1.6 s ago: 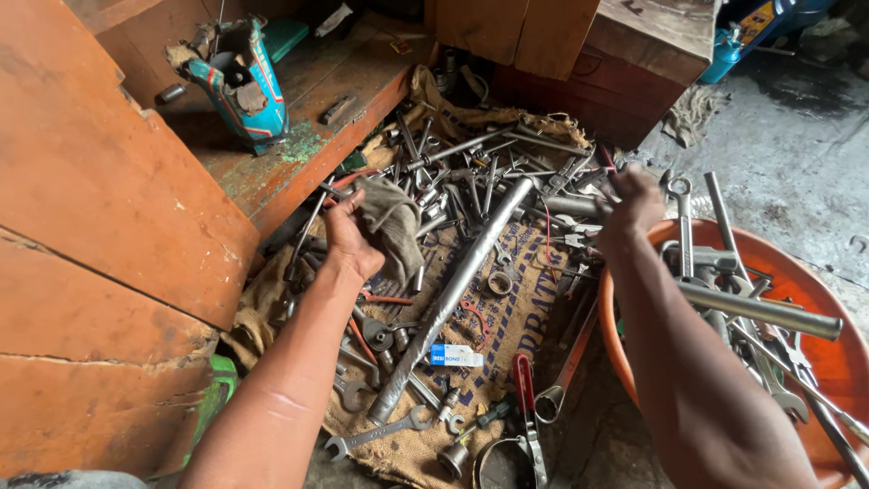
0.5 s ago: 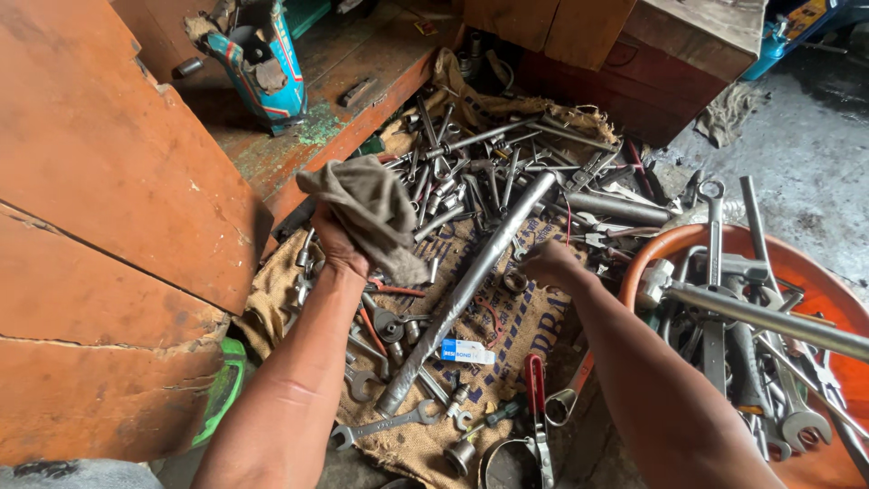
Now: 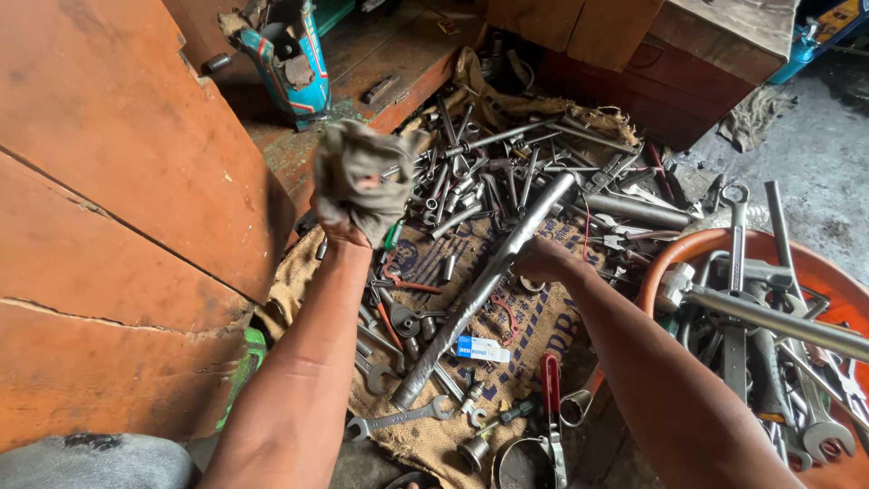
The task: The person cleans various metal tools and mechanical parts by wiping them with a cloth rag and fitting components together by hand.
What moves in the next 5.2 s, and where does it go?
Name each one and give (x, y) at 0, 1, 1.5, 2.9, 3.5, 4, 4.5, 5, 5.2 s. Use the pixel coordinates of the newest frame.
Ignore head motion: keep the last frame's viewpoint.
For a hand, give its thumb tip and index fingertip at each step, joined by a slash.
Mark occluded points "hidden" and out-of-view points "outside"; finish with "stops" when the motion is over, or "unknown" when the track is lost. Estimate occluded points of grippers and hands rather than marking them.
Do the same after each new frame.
grey cloth rag: (364, 177) (425, 223) (444, 210) (352, 236) (323, 157) (335, 172) (350, 212) (350, 217) (345, 199)
steel combination wrench: (380, 341) (380, 341) (380, 341) (380, 341) (380, 341) (380, 341) (351, 307) (360, 293) (392, 285)
left hand: (318, 139)/(350, 136) (387, 181)/(416, 208) (403, 167)/(407, 193) (298, 203)/(346, 201) (279, 93)/(334, 126) (309, 115)/(349, 145) (322, 157)/(358, 176) (318, 170)/(341, 179) (308, 168)/(328, 171)
right hand: (517, 264)/(515, 266) (452, 211)/(450, 214) (480, 200)/(471, 197) (486, 247)/(483, 246) (459, 246)/(454, 243) (470, 266)/(470, 266) (375, 331)/(372, 320) (398, 305)/(396, 298) (457, 285)/(448, 279)

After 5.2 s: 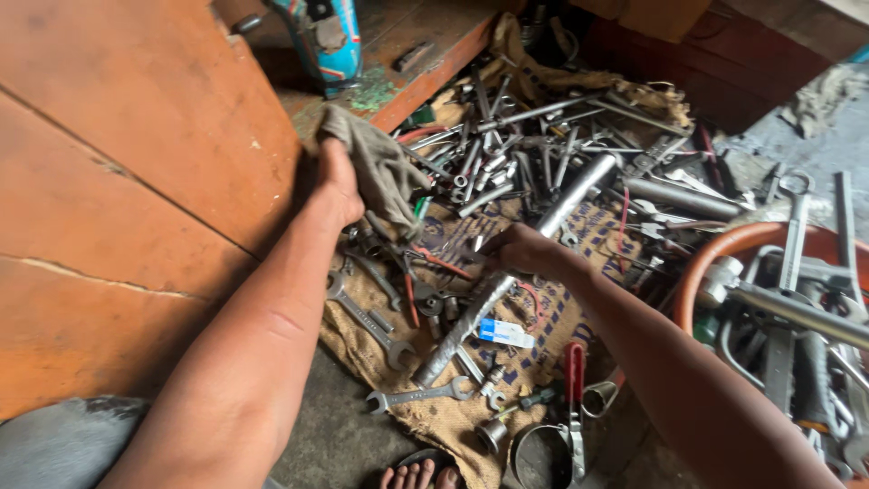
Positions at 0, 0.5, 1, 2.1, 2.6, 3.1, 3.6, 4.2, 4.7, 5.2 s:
grey cloth rag: (377, 174) (497, 205) (531, 206) (507, 255) (500, 258) (503, 249) (493, 203) (499, 190) (513, 213) (537, 216)
steel combination wrench: (429, 269) (551, 257) hidden (627, 232) (616, 233) (655, 233) (661, 212) (679, 260) (685, 272) (719, 279)
left hand: (342, 140)/(362, 145) (485, 168)/(494, 172) (533, 229)/(540, 234) (511, 223)/(497, 239) (490, 251)/(507, 229) (483, 229)/(501, 208) (483, 195)/(486, 187) (511, 161)/(517, 173) (550, 202)/(549, 191) (550, 198)/(551, 208)
right hand: (488, 269)/(479, 263) (520, 256)/(514, 244) (554, 249)/(546, 239) (627, 160)/(601, 168) (625, 175)/(604, 177) (634, 184)/(616, 187) (626, 186)/(605, 186) (585, 185)/(567, 190) (548, 225)/(551, 234) (561, 228)/(565, 243)

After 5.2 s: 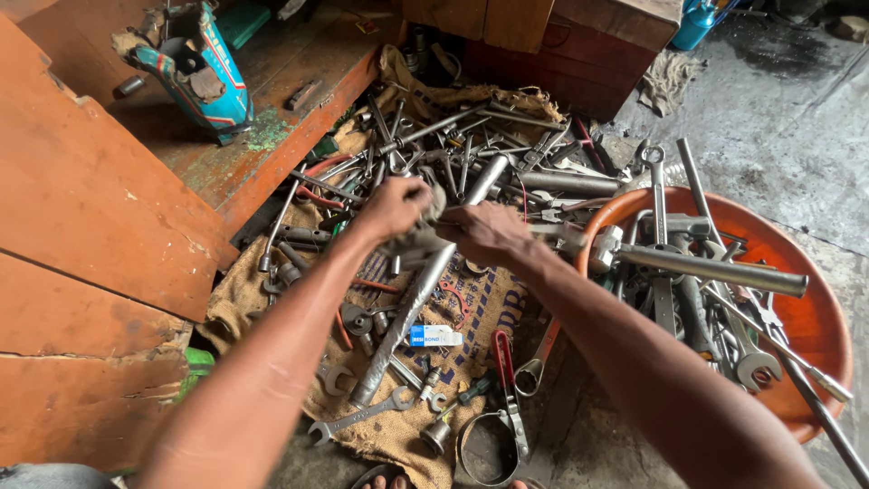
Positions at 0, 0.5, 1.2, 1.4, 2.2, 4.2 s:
grey cloth rag: (421, 217) (423, 186) (562, 240) (579, 282) (593, 311) (484, 226)
steel combination wrench: (509, 228) (482, 224) (668, 274) (663, 326) stops
left hand: (427, 199)/(432, 207) (428, 175)/(433, 174) (575, 180)/(571, 183) (626, 241)/(623, 220) (641, 311)/(635, 299) (494, 181)/(502, 186)
right hand: (440, 223)/(449, 236) (439, 201)/(439, 217) (651, 233)/(649, 230) (719, 314)/(727, 314) (770, 383)/(789, 380) (713, 238)/(710, 227)

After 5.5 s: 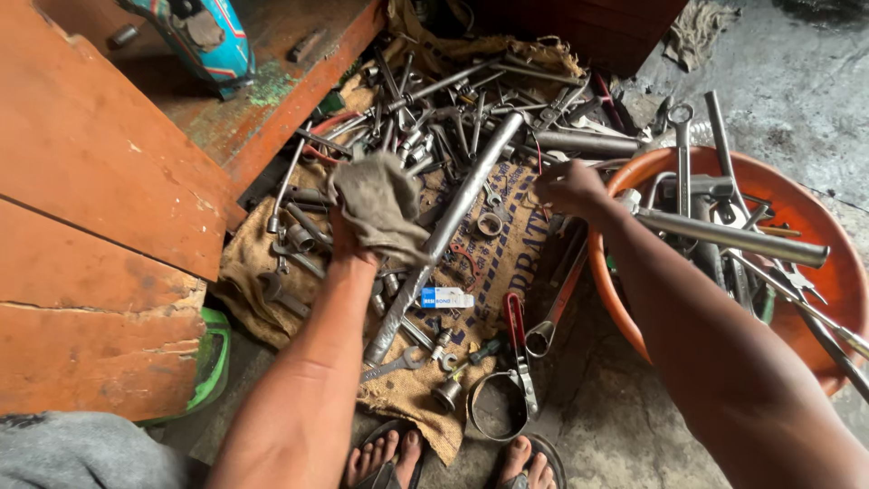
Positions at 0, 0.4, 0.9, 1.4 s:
grey cloth rag: (380, 206) (354, 179) (359, 184) (435, 188)
small steel spanner: (492, 196) (492, 196) (492, 194) (512, 188)
left hand: (364, 186)/(379, 184) (341, 157)/(360, 159) (348, 154)/(366, 162) (432, 153)/(446, 175)
right hand: (543, 191)/(540, 194) (516, 194)/(511, 192) (495, 192)/(504, 197) (527, 203)/(537, 211)

